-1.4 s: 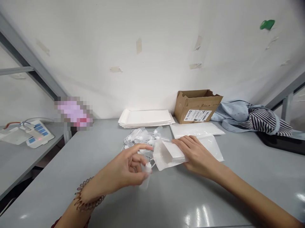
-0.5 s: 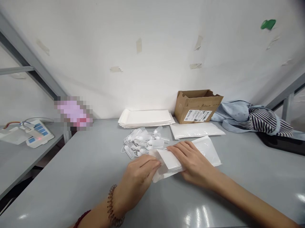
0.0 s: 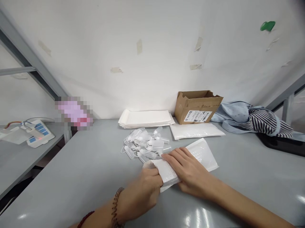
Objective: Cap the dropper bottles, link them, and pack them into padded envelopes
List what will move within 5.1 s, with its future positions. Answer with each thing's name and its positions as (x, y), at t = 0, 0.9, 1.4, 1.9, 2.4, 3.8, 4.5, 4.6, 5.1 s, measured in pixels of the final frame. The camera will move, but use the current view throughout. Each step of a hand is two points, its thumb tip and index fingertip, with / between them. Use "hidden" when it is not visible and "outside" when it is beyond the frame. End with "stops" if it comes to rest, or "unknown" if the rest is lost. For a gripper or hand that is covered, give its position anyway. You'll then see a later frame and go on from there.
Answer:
white padded envelope: (182, 165) (182, 173) (188, 173) (190, 165) (205, 163) (201, 129) (198, 127) stops
white padded envelope: (146, 117) (146, 117) (146, 117) (146, 117) (146, 117) (146, 117) (143, 115) (143, 116) (139, 117)
left hand: (158, 181)/(159, 195) (147, 173)/(137, 185) (153, 172)/(154, 183) (161, 175)/(172, 169) (164, 169)/(168, 178) (145, 134)/(146, 137) (142, 141)/(146, 140) (143, 141)/(148, 141) (135, 127)/(138, 133)
right hand: (179, 172)/(161, 160) (168, 188)/(156, 173) (165, 190)/(157, 178) (187, 195)/(171, 189) (189, 178)/(181, 174) (191, 129)/(189, 125) (159, 125)/(160, 124) (159, 127)/(162, 125) (163, 118)/(162, 122)

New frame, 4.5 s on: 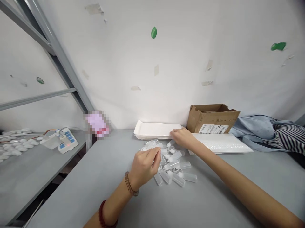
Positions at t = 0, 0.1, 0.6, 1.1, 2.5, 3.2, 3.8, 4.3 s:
white padded envelope: (159, 129) (158, 129) (157, 130) (158, 140) (201, 168) (212, 169) (212, 167) (212, 175)
left hand: (159, 154)/(162, 153) (160, 154)/(163, 154) (151, 139)/(154, 145) (157, 145)/(153, 148) (181, 183)/(178, 181) (157, 154)/(158, 150) (160, 156)/(159, 155) (178, 176)/(185, 183)
right hand: (172, 138)/(173, 137) (172, 139)/(174, 138) (177, 131)/(176, 135) (190, 157)/(183, 150) (194, 174)/(179, 156) (202, 168)/(187, 157) (199, 168)/(187, 156) (193, 178)/(181, 164)

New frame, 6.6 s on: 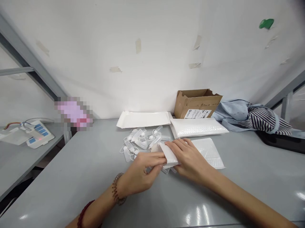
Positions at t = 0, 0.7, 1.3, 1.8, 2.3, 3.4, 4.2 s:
white padded envelope: (191, 154) (193, 152) (191, 152) (189, 153) (190, 154) (185, 157) (191, 155)
clear dropper bottle: (137, 134) (137, 134) (160, 150) hidden hidden hidden hidden
left hand: (159, 162)/(166, 174) (139, 136)/(137, 135) (156, 155)/(158, 149) (156, 156)/(164, 152) (159, 157)/(165, 161) (155, 147)/(148, 161) (160, 158)/(166, 156)
right hand: (176, 157)/(165, 147) (178, 151)/(170, 142) (177, 151)/(170, 143) (176, 154)/(166, 145) (175, 157)/(165, 147) (169, 161)/(157, 151) (173, 161)/(165, 157)

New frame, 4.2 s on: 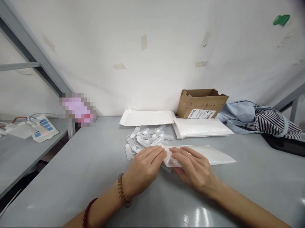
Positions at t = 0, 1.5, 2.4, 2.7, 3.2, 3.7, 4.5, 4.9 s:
white padded envelope: (198, 156) (209, 123) (206, 122) stops
white padded envelope: (147, 117) (147, 117) (148, 116) (148, 116) (168, 133) (177, 127) (188, 145) (186, 148)
left hand: (162, 157)/(169, 155) (186, 129)/(183, 128) (154, 126)/(154, 122) (153, 125)/(152, 122) (173, 148)/(177, 147) (144, 129)/(139, 120) (162, 154)/(166, 144) (163, 158)/(162, 157)
right hand: (177, 161)/(169, 157) (193, 126)/(194, 120) (187, 129)/(191, 120) (188, 129)/(190, 122) (186, 141)/(175, 133) (200, 132)/(187, 124) (182, 155)/(170, 133) (183, 156)/(171, 134)

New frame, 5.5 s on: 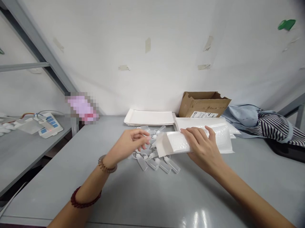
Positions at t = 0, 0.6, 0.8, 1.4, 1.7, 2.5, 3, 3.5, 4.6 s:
white padded envelope: (194, 141) (193, 143) (192, 143) (192, 149) (191, 151) (191, 147) (193, 145) (193, 145) (190, 151)
clear dropper bottle: (136, 131) (136, 131) (148, 133) (159, 142) hidden hidden hidden hidden hidden
clear dropper bottle: (164, 166) (164, 166) (164, 166) (164, 166) (164, 166) (164, 166) (166, 166) (173, 165) (158, 143)
left hand: (150, 138)/(150, 138) (138, 133)/(135, 134) (146, 136)/(145, 136) (159, 150)/(162, 149) (157, 149)/(165, 148) (153, 144)/(158, 145) (170, 175)/(177, 170) (171, 172)/(176, 162) (154, 142)/(153, 142)
right hand: (194, 142)/(182, 132) (191, 142)/(181, 132) (190, 143)/(181, 131) (189, 152)/(176, 138) (185, 151)/(176, 139) (184, 147)/(178, 137) (186, 146)/(183, 134) (185, 146)/(183, 133) (183, 151)/(177, 139)

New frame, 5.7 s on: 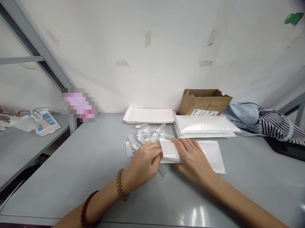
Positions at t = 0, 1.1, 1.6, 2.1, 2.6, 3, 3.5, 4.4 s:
clear dropper bottle: (142, 126) (142, 126) (141, 125) (157, 139) hidden hidden hidden hidden
left hand: (160, 152)/(163, 164) (134, 129)/(137, 127) (132, 125)/(133, 128) (149, 139)/(154, 140) (157, 147)/(163, 148) (161, 151)/(165, 158) (163, 154)/(168, 161) (157, 145)/(148, 159)
right hand: (182, 155)/(171, 142) (179, 156)/(173, 139) (180, 153)/(175, 137) (181, 153)/(175, 138) (179, 156)/(173, 140) (178, 158)/(170, 143) (179, 159)/(170, 142) (176, 158)/(166, 140)

